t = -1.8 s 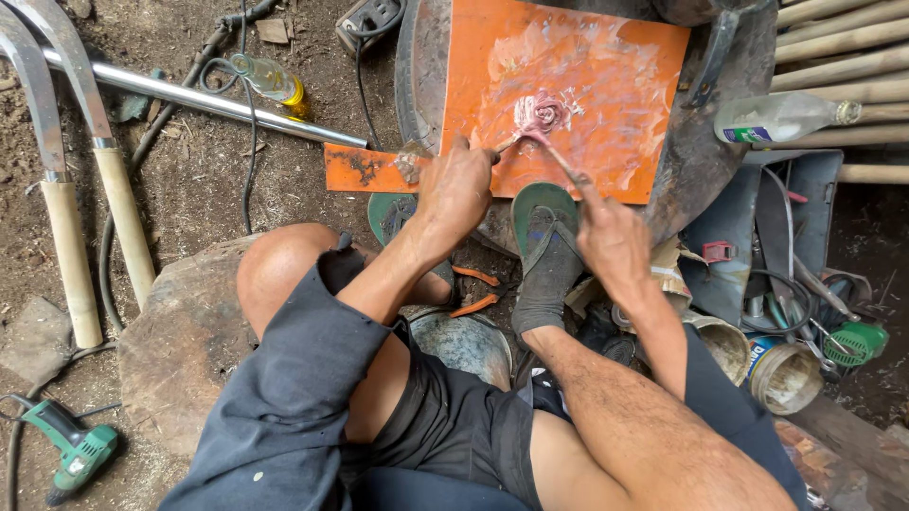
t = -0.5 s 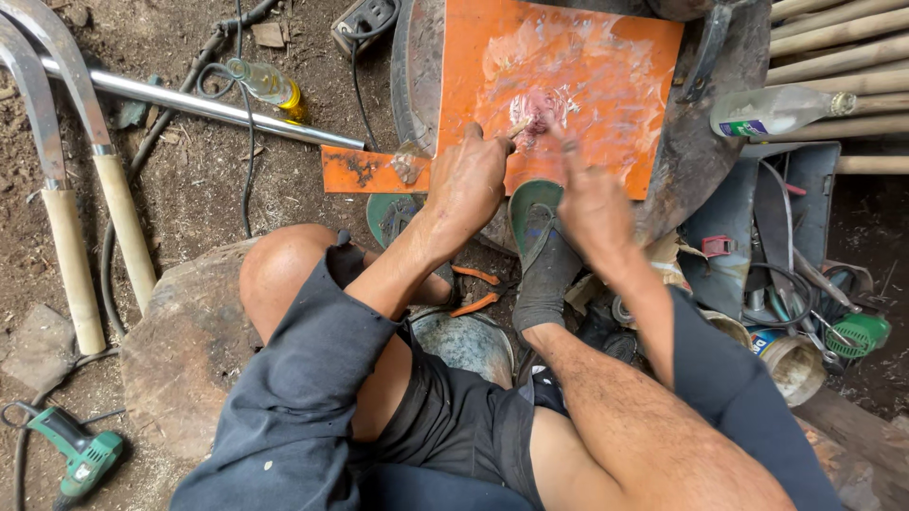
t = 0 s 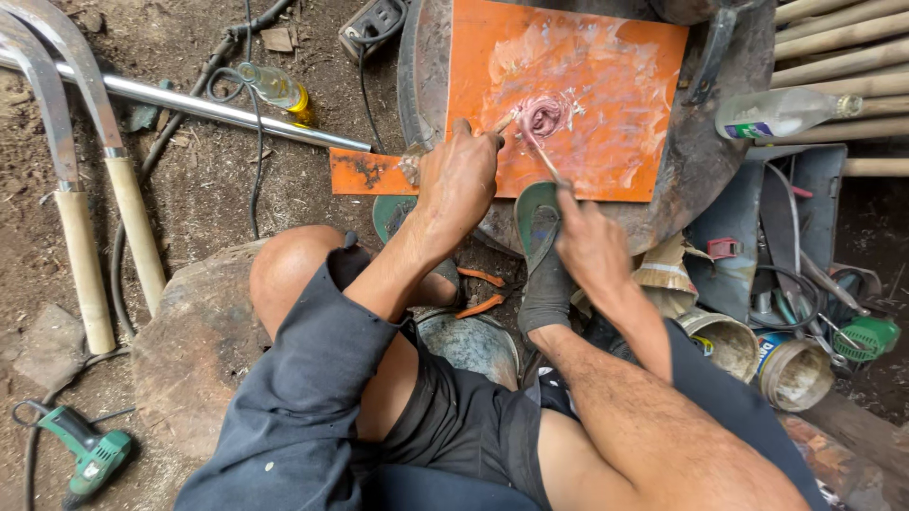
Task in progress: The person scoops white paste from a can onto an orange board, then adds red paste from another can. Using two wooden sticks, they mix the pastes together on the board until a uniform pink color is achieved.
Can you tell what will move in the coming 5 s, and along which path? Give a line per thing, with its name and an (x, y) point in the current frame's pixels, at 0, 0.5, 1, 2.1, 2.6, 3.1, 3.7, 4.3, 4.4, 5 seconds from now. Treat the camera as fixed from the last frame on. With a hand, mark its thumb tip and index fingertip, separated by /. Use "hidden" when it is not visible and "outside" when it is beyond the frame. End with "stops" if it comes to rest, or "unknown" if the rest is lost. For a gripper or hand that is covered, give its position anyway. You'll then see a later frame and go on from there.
darker flat wooden stick: (550, 166) (578, 145) (561, 130) (620, 150) (560, 143) (556, 162) (573, 135) (572, 164) (590, 147) (555, 149)
right hand: (584, 207)/(574, 171) (590, 192)/(581, 151) (584, 186)/(579, 151) (619, 201)/(618, 160) (582, 183)/(579, 157) (582, 195)/(574, 164) (586, 190)/(585, 151) (595, 204)/(589, 169) (605, 189)/(600, 154) (584, 190)/(577, 155)

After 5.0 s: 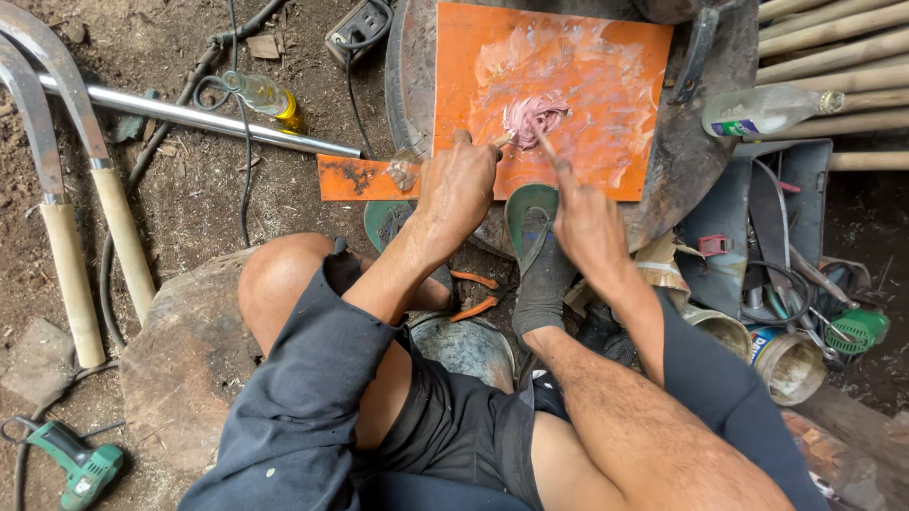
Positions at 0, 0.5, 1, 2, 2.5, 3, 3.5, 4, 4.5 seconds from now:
pale thin wooden stick: (498, 143) (525, 166) (537, 210) (580, 159) (567, 155) (566, 153) (570, 148) (551, 163) (559, 156)
darker flat wooden stick: (550, 152) (548, 178) (547, 200) (523, 169) (517, 164) (513, 149) stops
left hand: (475, 171)/(491, 153) (522, 189)/(514, 183) (536, 213)/(536, 199) (517, 194)/(515, 194) (504, 188)/(505, 192) (487, 192)/(495, 166) (488, 184)/(489, 171) stops
right hand: (579, 192)/(572, 157) (546, 212)/(557, 201) (547, 199)/(544, 203) (591, 194)/(595, 167) (581, 181)/(581, 172) (578, 178)/(577, 164) (584, 181)/(581, 166) (574, 183)/(572, 172) (573, 185)/(571, 169)

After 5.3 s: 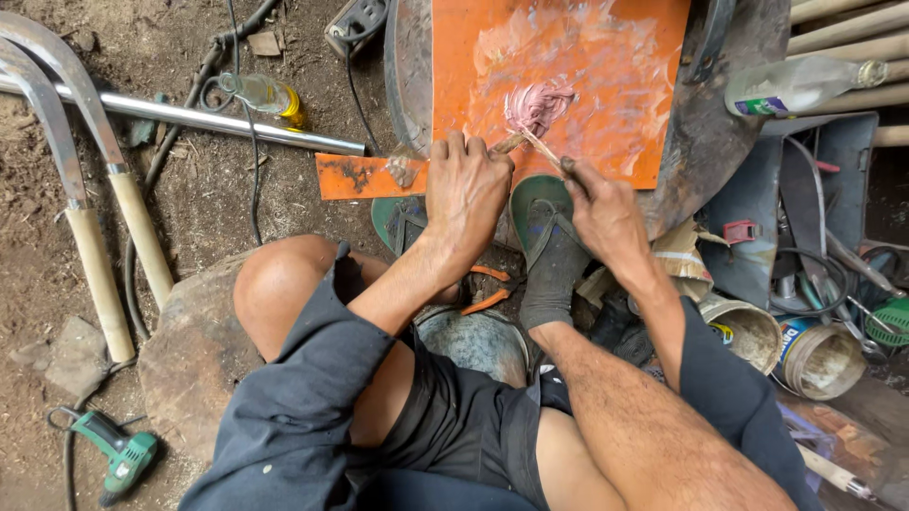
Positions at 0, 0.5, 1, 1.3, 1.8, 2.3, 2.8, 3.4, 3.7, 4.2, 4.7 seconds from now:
pale thin wooden stick: (548, 155) (554, 156) (572, 130) (575, 146) (552, 147) (570, 155) (571, 116) (557, 157) (606, 180) (596, 196) (596, 196)
darker flat wooden stick: (501, 148) (481, 126) (485, 137) (481, 135) (481, 134) (476, 130) (482, 138) (485, 133) (506, 134) (506, 138) (519, 197)
clear glass bottle with green and blue label: (798, 87) (798, 87) (798, 87) (798, 87) (798, 87) (798, 87) (798, 87) (798, 87) (798, 87) (819, 104) (671, 173)
small gold bottle cap: (873, 72) (873, 72) (873, 72) (873, 72) (873, 72) (873, 72) (873, 72) (873, 72) (873, 72) (820, 113) (754, 164)
left hand: (491, 166)/(488, 160) (459, 155)/(469, 143) (449, 173)/(465, 158) (452, 169)/(469, 150) (448, 167)/(464, 147) (447, 164)/(464, 145) (448, 166)/(466, 146) (444, 169)/(465, 144) (448, 172)/(461, 152) (440, 174)/(453, 149) (610, 234)/(643, 126)
right hand: (579, 180)/(579, 164) (584, 169)/(574, 152) (584, 165)/(575, 147) (591, 171)/(579, 146) (578, 172)/(563, 136) (592, 176)/(578, 140) (579, 158)/(576, 138) (580, 185)/(570, 160) (637, 186)/(650, 176) (841, 92)/(888, 91) (727, 166)/(737, 145)

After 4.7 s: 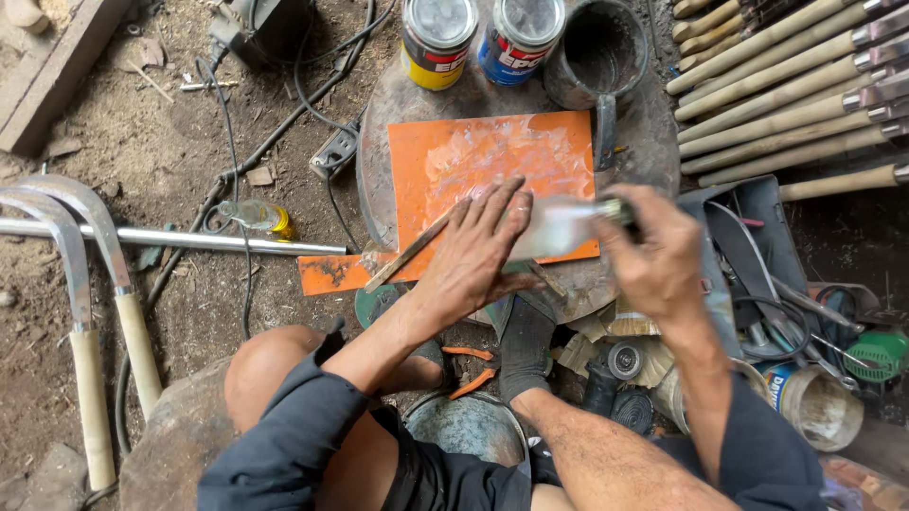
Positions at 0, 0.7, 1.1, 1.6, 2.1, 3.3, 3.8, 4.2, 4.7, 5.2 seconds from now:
darker flat wooden stick: (412, 250) (412, 250) (412, 250) (412, 250) (412, 250) (412, 250) (412, 250) (412, 250) (423, 225) (453, 195)
clear glass bottle with green and blue label: (554, 227) (453, 213) (452, 207) (449, 206) (453, 205) (466, 202) (485, 194) (543, 221) (686, 176) (671, 169)
small gold bottle cap: (619, 213) (546, 181) (512, 166) (529, 169) (527, 171) (509, 169) (509, 155) (581, 205) (728, 159) (713, 156)
left hand: (534, 283)/(525, 198) (456, 254)/(452, 184) (431, 235)/(447, 179) (419, 213)/(446, 179) (422, 209)/(447, 178) (450, 235)/(462, 175) (492, 235)/(473, 171) (525, 262)/(519, 186) (412, 257)/(407, 236) (412, 223)/(415, 217)
right hand: (597, 217)/(603, 201) (489, 172)/(489, 176) (503, 174)/(506, 161) (518, 176)/(526, 161) (517, 178)/(525, 164) (510, 181)/(511, 156) (508, 165)/(512, 138) (524, 250)/(541, 200) (676, 184)/(717, 155) (582, 250)/(602, 235)

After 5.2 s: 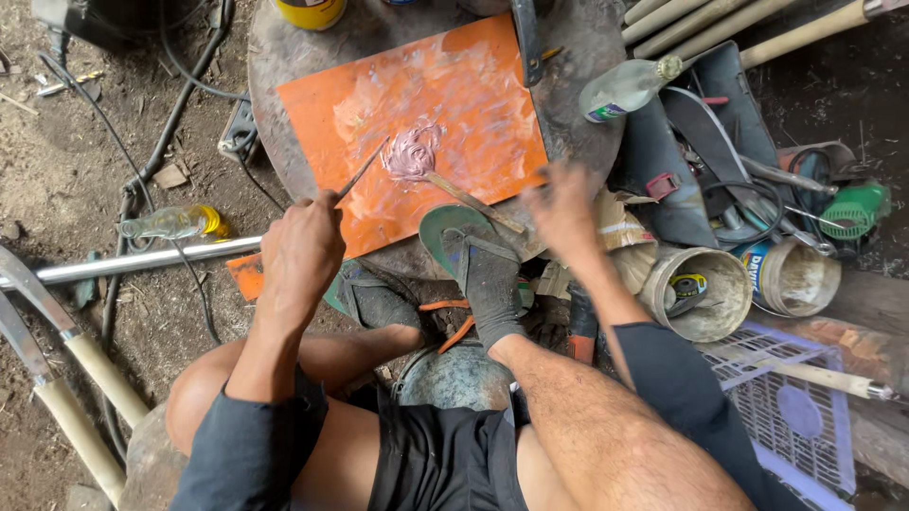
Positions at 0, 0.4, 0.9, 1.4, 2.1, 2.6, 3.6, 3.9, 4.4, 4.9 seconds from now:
pale thin wooden stick: (476, 203) (451, 197) (450, 197) (437, 177) (434, 188) (426, 169) (429, 156) (409, 175) (417, 177) (419, 167)
darker flat wooden stick: (352, 182) (341, 215) (365, 200) (358, 189) (307, 211) (348, 177) (306, 200) (287, 193) (279, 205) (262, 210)
left hand: (329, 216)/(332, 206) (336, 239)/(337, 226) (345, 224)/(346, 216) (326, 218)/(330, 210) (318, 231)/(330, 219) (323, 209)/(328, 211) (304, 221)/(317, 204) (316, 217)/(331, 193) (335, 216)/(339, 214) (334, 213)/(340, 200)
right hand: (530, 194)/(548, 173) (476, 218)/(472, 192) (484, 227)/(465, 198) (455, 205)/(439, 175) (450, 204)/(427, 181) (446, 195)/(433, 174) (442, 177)/(438, 170) (430, 199)/(422, 186) (429, 182)/(422, 165) (437, 189)/(425, 175)

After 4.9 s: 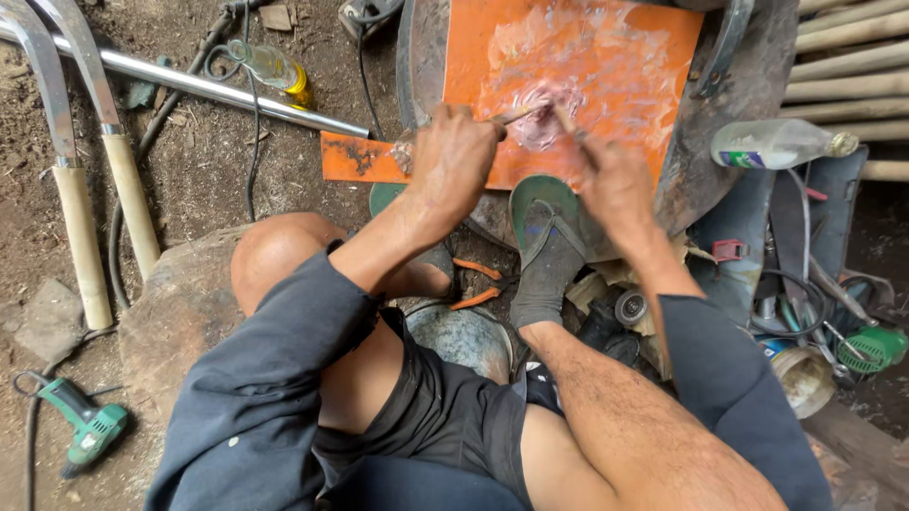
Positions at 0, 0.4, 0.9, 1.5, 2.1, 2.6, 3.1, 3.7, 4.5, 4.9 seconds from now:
pale thin wooden stick: (575, 133) (579, 135) (610, 142) (568, 143) (569, 142) (601, 124) (604, 128) (603, 150) (592, 137) (547, 145)
left hand: (487, 140)/(496, 129) (483, 157)/(485, 153) (484, 152)/(497, 141) (466, 168)/(476, 158) (481, 136)/(479, 126) (473, 148)/(478, 146) (480, 156)/(488, 152) (481, 149)/(483, 139) (471, 146)/(490, 137) (461, 152)/(468, 147)
right hand: (587, 165)/(583, 145) (599, 156)/(597, 138) (611, 158)/(609, 140) (596, 153)/(589, 136) (604, 155)/(600, 137) (602, 152)/(602, 133) (595, 156)/(593, 137) (604, 163)/(603, 142) (597, 159)/(590, 141) (580, 162)/(574, 143)

